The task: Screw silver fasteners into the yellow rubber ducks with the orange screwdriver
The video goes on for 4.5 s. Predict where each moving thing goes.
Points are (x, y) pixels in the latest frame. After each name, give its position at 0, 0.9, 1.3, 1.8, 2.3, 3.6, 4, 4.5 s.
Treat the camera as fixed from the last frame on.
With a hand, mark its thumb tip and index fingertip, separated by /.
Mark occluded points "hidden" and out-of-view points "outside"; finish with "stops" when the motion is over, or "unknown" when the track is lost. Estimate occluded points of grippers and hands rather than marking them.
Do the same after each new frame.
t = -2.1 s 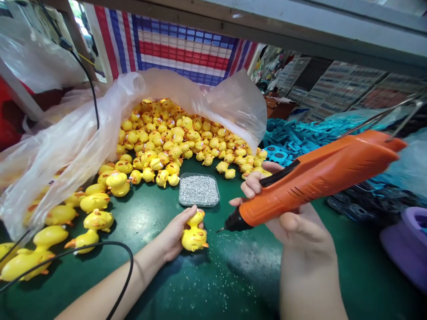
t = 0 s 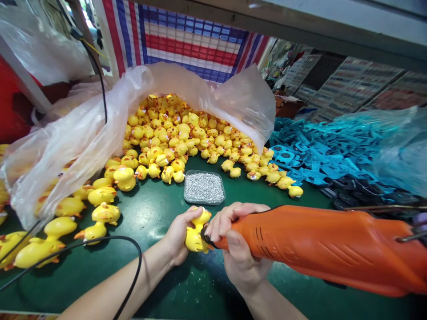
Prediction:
orange electric screwdriver: (320, 244) (366, 166) (366, 166) (366, 166) (366, 166) (366, 166) (366, 166) (319, 159)
yellow rubber duck: (125, 178) (125, 178) (129, 172) (197, 209) (196, 208) (187, 200) (192, 205) (203, 217)
left hand: (204, 209)/(204, 215) (135, 234)/(134, 219) (137, 175)/(133, 166) (203, 207)/(194, 189) (203, 205)/(191, 188) (194, 187)/(186, 183) (200, 191)/(190, 185) (213, 213)/(205, 197)
right hand: (225, 233)/(222, 220) (209, 192)/(207, 182) (203, 185)/(200, 187) (210, 176)/(207, 179) (195, 189)/(192, 192) (197, 192)/(195, 194) (204, 192)/(203, 192) (292, 158)/(305, 153)

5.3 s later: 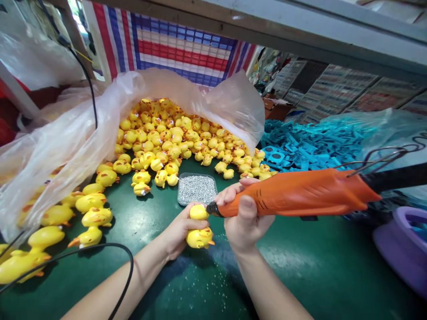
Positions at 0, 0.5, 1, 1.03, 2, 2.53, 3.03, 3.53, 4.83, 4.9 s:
orange electric screwdriver: (297, 194) (318, 203) (320, 228) (320, 229) (347, 189) (327, 142) (327, 142) (327, 142) (327, 142) (306, 172)
yellow rubber duck: (199, 228) (201, 232) (195, 228) (196, 228) (166, 285) hidden hidden hidden hidden hidden
yellow rubber duck: (141, 183) (141, 183) (141, 183) (141, 183) (141, 183) (142, 179) (173, 192) (184, 210) (186, 215) (187, 219)
left hand: (212, 225)/(204, 212) (210, 230)/(206, 213) (205, 225)/(201, 212) (205, 225)/(200, 212) (163, 291)/(188, 267) (142, 197)/(153, 189) (179, 182)/(165, 175) (183, 185)/(184, 191) (184, 188)/(193, 198) (188, 191)/(195, 200)
right hand: (243, 195)/(243, 186) (249, 199)/(249, 183) (266, 226)/(256, 195) (259, 227)/(252, 197) (312, 191)/(349, 183) (191, 190)/(190, 192) (203, 182)/(200, 185) (192, 188)/(188, 189) unknown

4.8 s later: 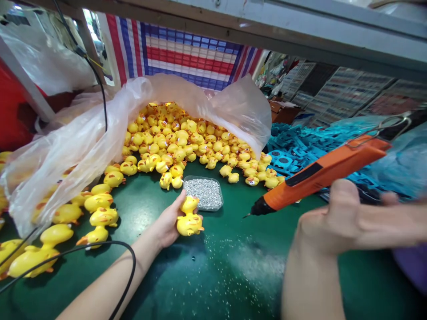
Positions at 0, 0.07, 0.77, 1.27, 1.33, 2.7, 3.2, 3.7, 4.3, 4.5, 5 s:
orange electric screwdriver: (320, 174) (315, 178) (307, 176) (311, 188) (320, 189) (308, 237) (278, 215) (337, 155) stops
yellow rubber duck: (190, 219) (192, 222) (201, 234) (201, 237) (201, 236) (194, 233) (199, 247) hidden hidden hidden hidden
yellow rubber duck: (171, 181) (171, 181) (171, 181) (171, 181) (171, 181) (171, 181) (171, 181) (171, 181) (171, 177) (178, 188) (183, 212)
left hand: (188, 191)/(197, 201) (192, 195)/(199, 204) (205, 207)/(207, 215) (203, 209)/(207, 218) (202, 208)/(207, 217) (204, 210)/(205, 215) (209, 219)/(212, 227) outside (174, 183)/(182, 178) (180, 194)/(180, 174) (180, 215)/(189, 191)

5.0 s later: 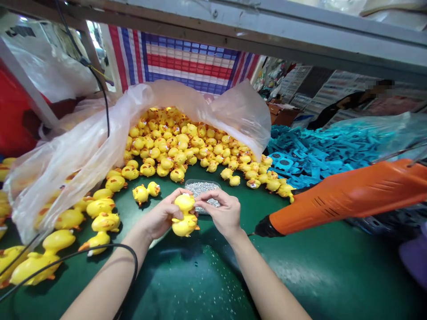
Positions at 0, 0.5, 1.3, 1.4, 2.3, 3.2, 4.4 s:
left hand: (182, 219)/(190, 195) (182, 223)/(194, 201) (187, 216)/(196, 199) (188, 215)/(196, 198) (191, 217)/(199, 201) (190, 211)/(197, 199) (194, 200)/(187, 193)
right hand: (194, 201)/(198, 201) (195, 204)/(198, 203) (195, 197)/(206, 190) (198, 193)/(206, 190) (195, 196)/(205, 195) (200, 197)/(203, 195) (191, 215)/(191, 214)

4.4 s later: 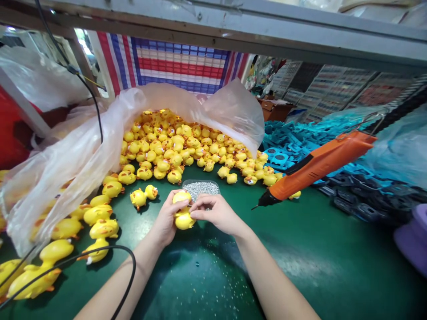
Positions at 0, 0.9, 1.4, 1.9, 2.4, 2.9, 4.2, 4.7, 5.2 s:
orange electric screwdriver: (317, 166) (310, 186) (317, 193) (310, 204) (317, 222) (306, 237) (319, 154) stops
yellow rubber duck: (183, 212) (204, 236) (207, 240) (207, 247) (200, 234) (198, 238) hidden hidden hidden
yellow rubber duck: (143, 196) (143, 196) (143, 196) (143, 196) (143, 196) (143, 196) (147, 195) (163, 220) (186, 225)
left hand: (191, 200)/(183, 194) (211, 238)/(213, 216) (214, 241)/(215, 221) (215, 244)/(218, 232) (206, 231)/(209, 214) (203, 237)/(209, 218) (150, 196)/(149, 189) (177, 211)/(168, 209) (197, 219)/(189, 211)
right hand: (189, 215)/(189, 214) (281, 220)/(262, 182) (245, 201)/(254, 189) (234, 203)/(248, 199) (262, 218)/(265, 197) (227, 227)/(236, 217) (208, 198)/(207, 204) (206, 189)/(206, 193) (197, 194)/(199, 198)

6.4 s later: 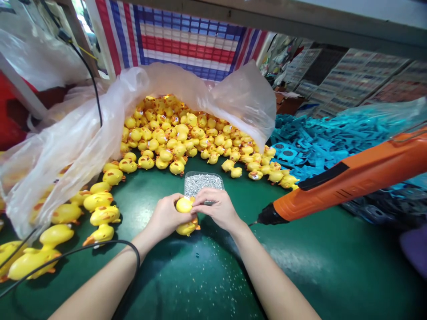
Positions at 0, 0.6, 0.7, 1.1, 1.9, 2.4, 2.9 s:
orange electric screwdriver: (350, 178) (350, 178) (350, 178) (350, 178) (337, 185) (329, 189) (321, 213)
yellow rubber duck: (186, 218) (180, 206) (179, 205) (180, 205) (196, 227) (194, 230) (194, 233)
left hand: (196, 214)/(190, 207) (192, 197)/(183, 196) (191, 195)/(180, 196) (193, 196)/(180, 196) (208, 222)/(201, 210) (211, 224)/(199, 213) (213, 228)/(204, 212)
right hand: (189, 208)/(191, 209) (193, 202)/(197, 199) (188, 206)/(193, 205) (176, 214)/(184, 216) (272, 223)/(262, 187) (237, 191)/(254, 179) (219, 195)/(236, 194)

